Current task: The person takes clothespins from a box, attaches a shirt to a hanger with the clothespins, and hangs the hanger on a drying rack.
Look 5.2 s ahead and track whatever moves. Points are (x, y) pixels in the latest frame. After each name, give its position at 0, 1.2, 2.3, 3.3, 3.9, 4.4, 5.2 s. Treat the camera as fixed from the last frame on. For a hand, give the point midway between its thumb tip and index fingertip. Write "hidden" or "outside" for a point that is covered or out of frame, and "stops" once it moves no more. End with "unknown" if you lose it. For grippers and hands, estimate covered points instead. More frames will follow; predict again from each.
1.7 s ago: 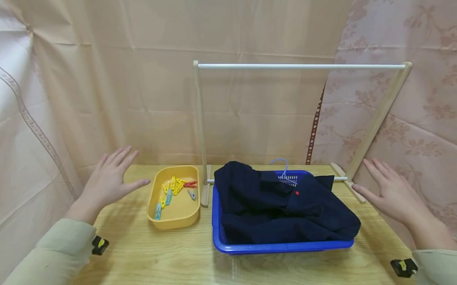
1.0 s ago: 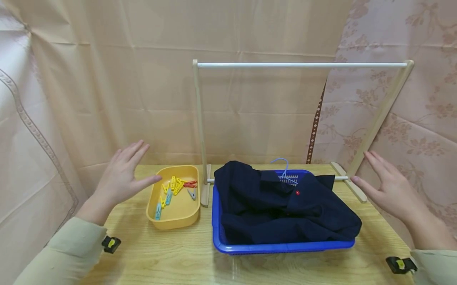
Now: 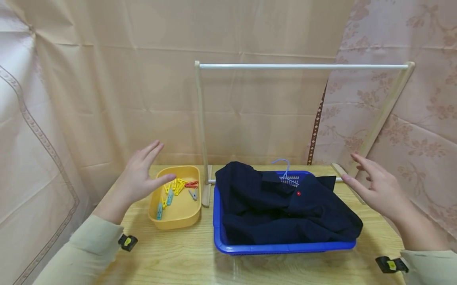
left hand: (170, 160) (196, 160) (216, 164) (228, 173) (233, 177) stops
right hand: (350, 165) (339, 171) (335, 182) (334, 198) (334, 205) (337, 207) (339, 209)

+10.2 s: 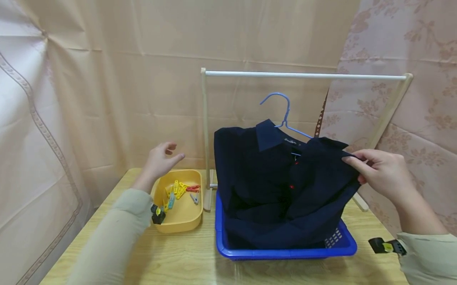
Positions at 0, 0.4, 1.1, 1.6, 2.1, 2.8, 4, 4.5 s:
left hand: (181, 150) (181, 155) (181, 163) (182, 166) (183, 170) (185, 179) (182, 190) (182, 191)

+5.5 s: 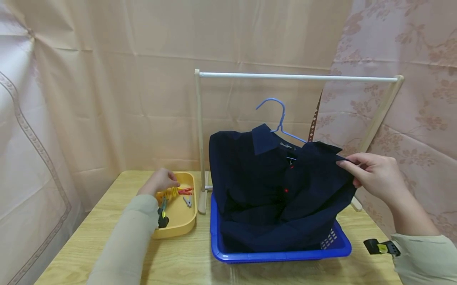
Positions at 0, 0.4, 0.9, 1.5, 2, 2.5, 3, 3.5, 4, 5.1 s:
yellow clothespin: (175, 188) (177, 181) (179, 172) (182, 168) (187, 165) (190, 162) (195, 161) (201, 160) (204, 156) (211, 139)
left hand: (178, 185) (181, 178) (182, 169) (185, 166) (188, 162) (191, 160) (195, 159) (200, 158) (203, 155) (209, 138)

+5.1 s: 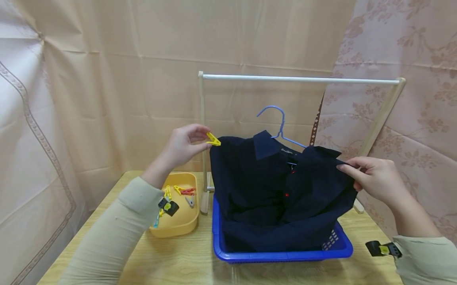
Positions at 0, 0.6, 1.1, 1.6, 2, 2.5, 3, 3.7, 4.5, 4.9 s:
yellow clothespin: (214, 140) (219, 136) (224, 137) (229, 139) (234, 140) (236, 143) (235, 142) (235, 141) stops
left hand: (211, 139) (216, 136) (221, 136) (226, 138) (231, 140) (234, 142) (233, 141) (233, 141) (231, 139) (230, 137)

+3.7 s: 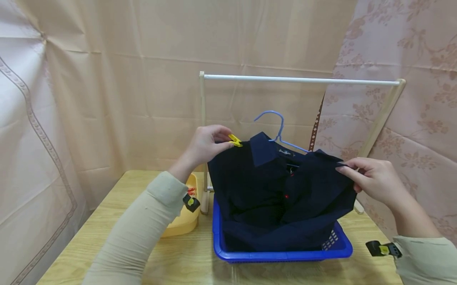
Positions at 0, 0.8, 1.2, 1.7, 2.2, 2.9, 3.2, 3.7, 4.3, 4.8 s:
blue wire hanger: (279, 135) (278, 130) (277, 128) (276, 127) (273, 126) (264, 128) (263, 128) (264, 130) (267, 129) (270, 128)
left hand: (234, 141) (232, 139) (231, 138) (230, 137) (228, 137) (228, 138) (227, 138) (224, 138) (208, 132) (197, 133)
right hand: (340, 171) (340, 168) (342, 165) (342, 165) (342, 167) (330, 164) (329, 165) (333, 164) (338, 164) (341, 164)

